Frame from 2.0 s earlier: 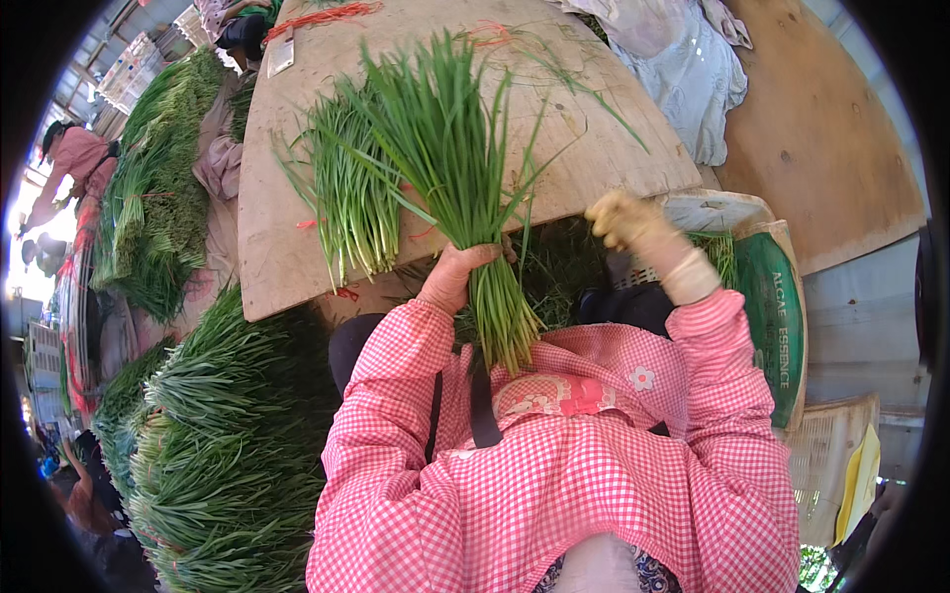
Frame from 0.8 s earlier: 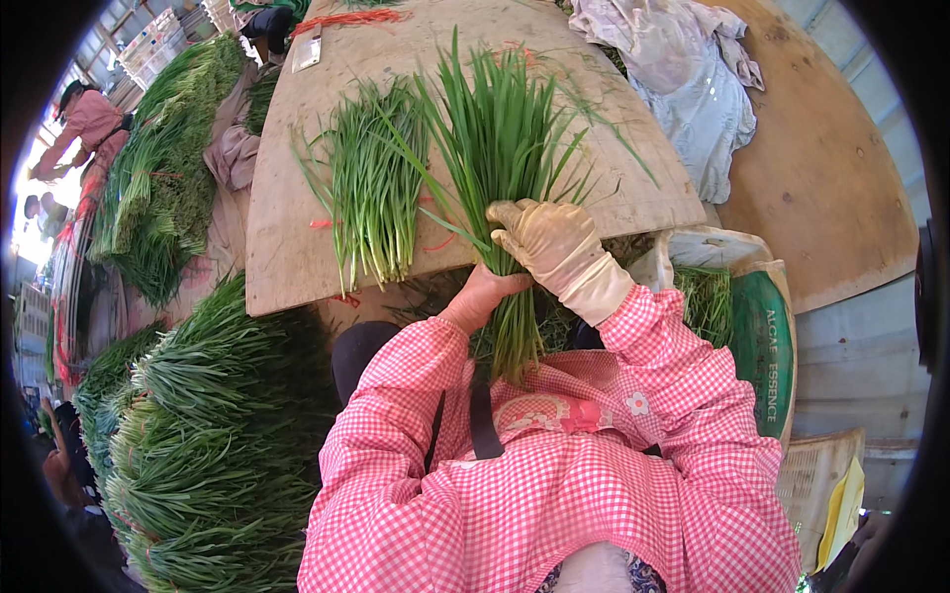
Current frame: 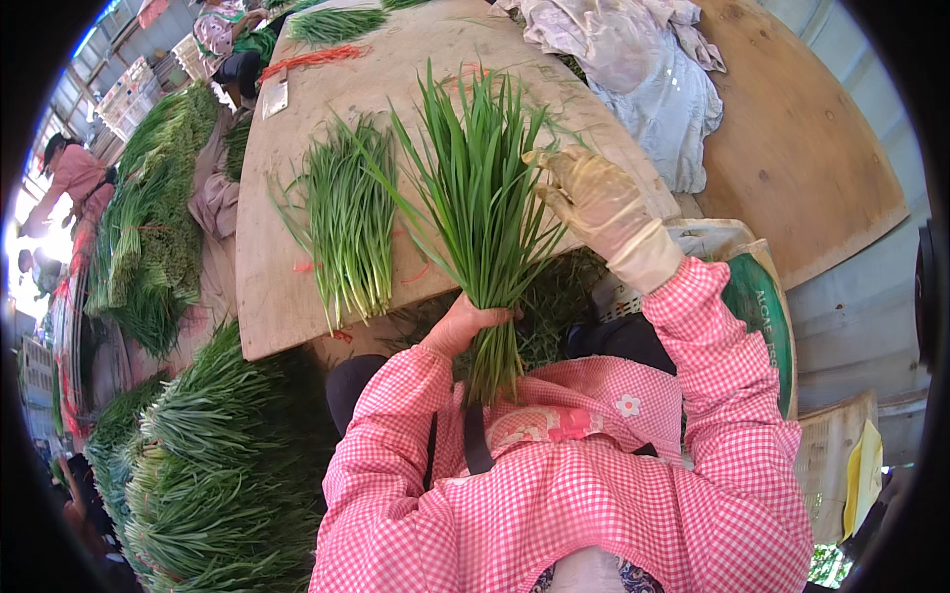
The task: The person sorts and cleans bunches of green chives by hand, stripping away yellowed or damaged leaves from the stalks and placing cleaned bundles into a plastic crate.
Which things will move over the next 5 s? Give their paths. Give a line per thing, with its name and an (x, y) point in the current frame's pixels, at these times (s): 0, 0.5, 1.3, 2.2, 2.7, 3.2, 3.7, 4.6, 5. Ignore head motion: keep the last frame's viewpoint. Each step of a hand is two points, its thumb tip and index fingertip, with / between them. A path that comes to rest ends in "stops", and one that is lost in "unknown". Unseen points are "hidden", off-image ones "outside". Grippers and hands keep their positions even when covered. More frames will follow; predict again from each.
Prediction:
bunch of green chives: (485, 245) (488, 242) (392, 254) (388, 243) (455, 149) (356, 184) (353, 271) (345, 301) (362, 314)
left hand: (513, 314)/(518, 295) (516, 315)/(520, 293) (402, 255)/(409, 227) (421, 259)/(421, 231) (486, 198)/(479, 166) (415, 188)/(400, 172) (351, 251)/(355, 232) (345, 288)/(348, 259) (343, 308)/(358, 271)
right hand: (541, 194)/(543, 161) (550, 198)/(554, 193) (535, 327)/(536, 327) (524, 311)/(524, 269) (465, 205)/(475, 157) (516, 208)/(515, 192) (518, 323)/(508, 316) (585, 281)/(587, 277) (518, 324)/(503, 301)

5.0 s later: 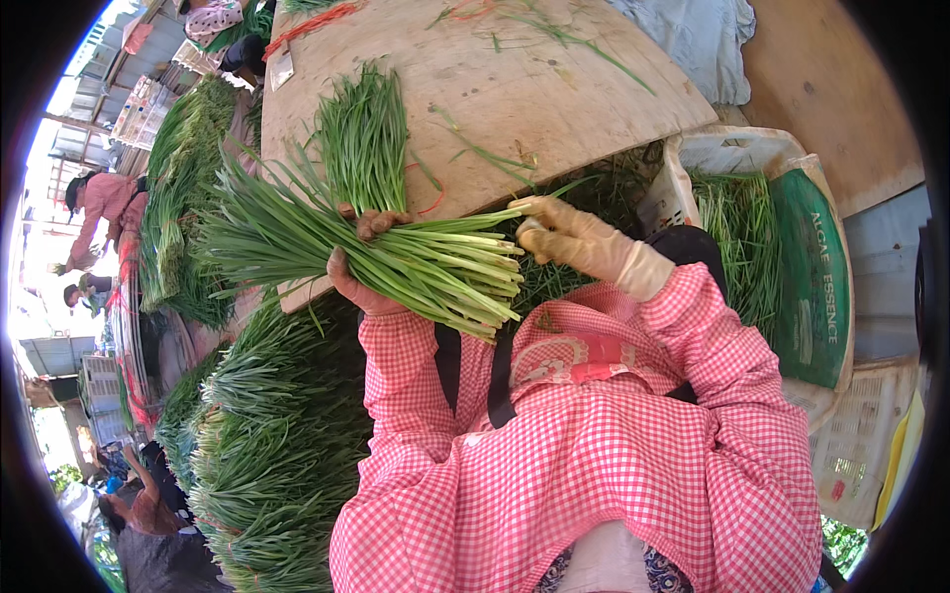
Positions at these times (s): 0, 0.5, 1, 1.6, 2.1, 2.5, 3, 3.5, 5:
bunch of green chives: (359, 252) (348, 262) (355, 251) (470, 156) (503, 165) (497, 167) (503, 164) (505, 168) (526, 174)
left hand: (340, 249)/(351, 211) (341, 267)/(351, 226) (368, 262)/(381, 221) (480, 152)/(487, 158) (461, 218)/(486, 207) (515, 227)/(520, 219) (512, 224)/(513, 209) (514, 229)/(537, 224) (557, 244)/(539, 209)
right hand: (532, 245)/(518, 222) (566, 227)/(550, 194) (540, 138)/(544, 125) (519, 262)/(523, 239) (545, 233)/(534, 241) (545, 240)/(535, 237) (539, 236)/(530, 231) (533, 244)/(530, 275) (534, 258)/(539, 227)

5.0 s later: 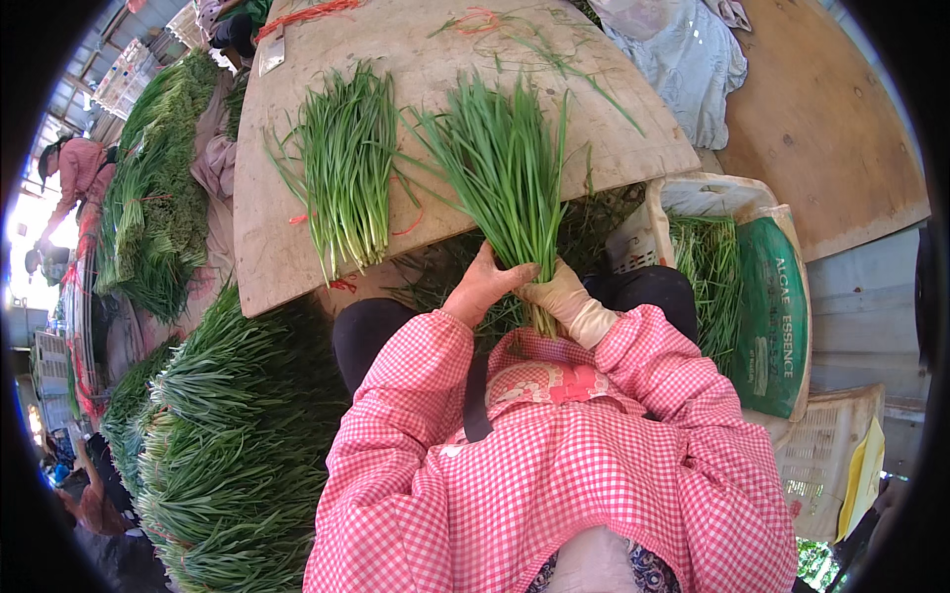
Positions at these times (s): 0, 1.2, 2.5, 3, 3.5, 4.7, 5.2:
bunch of green chives: (512, 200) (410, 152) (575, 247) (468, 164) (406, 187) (356, 164) (354, 167)
left hand: (538, 273)/(520, 236) (483, 206)/(472, 193) (510, 291)/(515, 235) (497, 250)/(490, 222) (427, 218)/(435, 171) (362, 157)/(303, 127) (383, 202)/(351, 152)
right hand: (511, 285)/(517, 254) (501, 294)/(513, 219) (675, 358)/(665, 352) (595, 349)/(571, 327) (517, 336)/(505, 316) (454, 243)/(444, 220) (455, 213)/(462, 206)

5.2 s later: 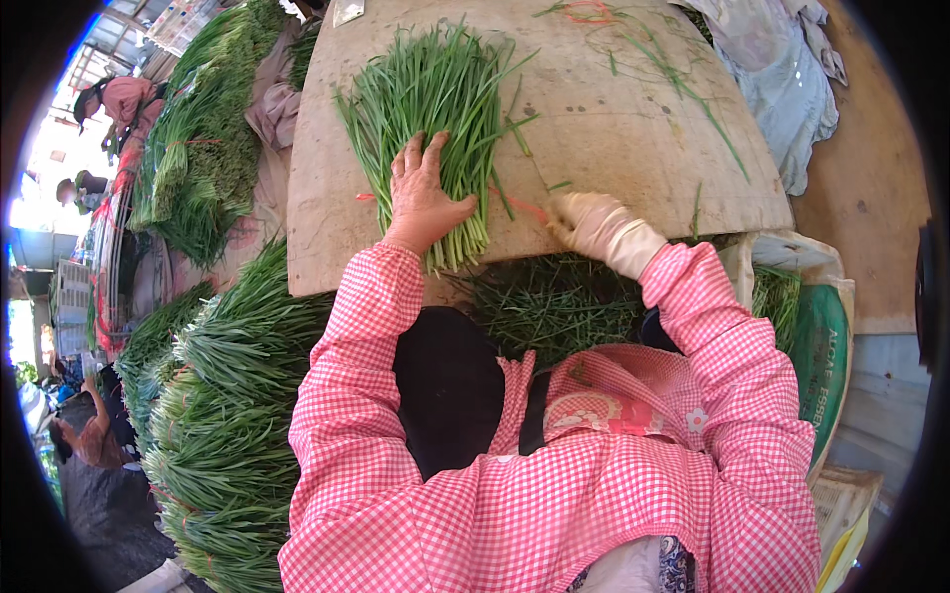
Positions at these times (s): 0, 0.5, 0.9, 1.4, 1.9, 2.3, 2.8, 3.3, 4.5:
bunch of green chives: (442, 145) (437, 138) (438, 125) stops
bunch of chives with yellowed leaves: hidden hidden hidden (759, 369) (759, 369) (754, 333) (744, 332) stops
left hand: (473, 195)/(446, 130) (481, 190)/(448, 134) (470, 183)/(435, 113) unknown
right hand: (551, 223)/(558, 216) (616, 162)/(609, 159) (773, 286)/(757, 270) (733, 436)/(732, 430) (736, 337)/(766, 324) (718, 327)/(758, 310) (716, 330)/(747, 320) (704, 337)/(725, 324) (708, 349)/(728, 332)

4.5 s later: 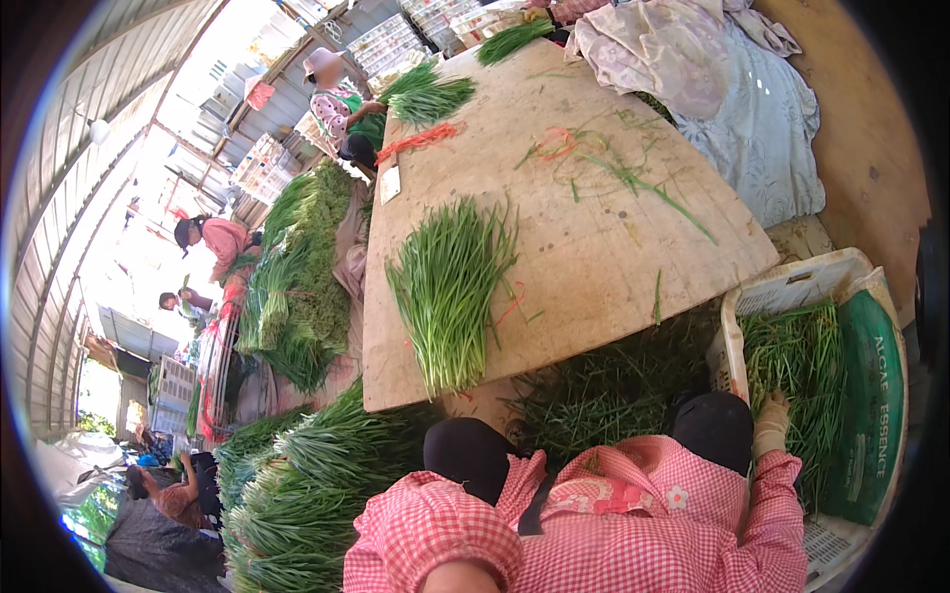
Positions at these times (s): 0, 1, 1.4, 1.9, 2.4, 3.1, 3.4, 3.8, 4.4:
bunch of chives with yellowed leaves: (775, 385) (774, 419) (769, 415) (751, 405) (752, 401) (792, 437) (771, 426) (756, 437) (854, 427)
left hand: outside outside (561, 574)/(564, 581) (637, 523)/(660, 490) (652, 468)/(688, 442) (755, 436)/(792, 363) (754, 436)/(788, 355) (762, 382)/(773, 358) (745, 406)/(745, 392)
right hand: (749, 416)/(771, 392) (779, 408)/(807, 394) (780, 418)/(822, 397) (736, 406)/(769, 376) (737, 394)/(774, 367) (775, 443)/(804, 396) (744, 441)/(772, 383) (736, 444)/(747, 416) (881, 428)/(885, 393)

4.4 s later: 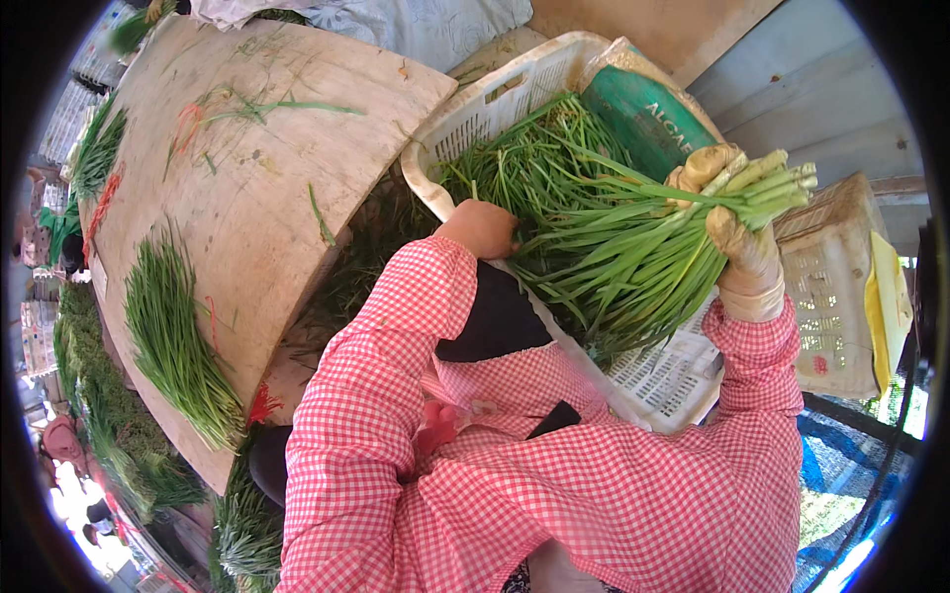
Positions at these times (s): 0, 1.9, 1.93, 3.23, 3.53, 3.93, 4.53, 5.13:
bunch of chives with yellowed leaves: (668, 237) (288, 295) (291, 294) (291, 306) (290, 318) (253, 326) (74, 323) (74, 327)
left hand: (512, 247)/(505, 231) (314, 336)/(343, 315) (317, 335)/(346, 313) (314, 346)/(335, 319) (317, 372)/(348, 340) (293, 412)/(314, 333) (140, 300)/(86, 247) (101, 234)/(88, 206)
right hand: (725, 225)/(704, 170) (349, 448)/(311, 408) (343, 422)/(322, 381) (376, 371)/(407, 391) (313, 304)/(332, 312) (245, 257)/(244, 263) (98, 229)/(83, 212) unknown

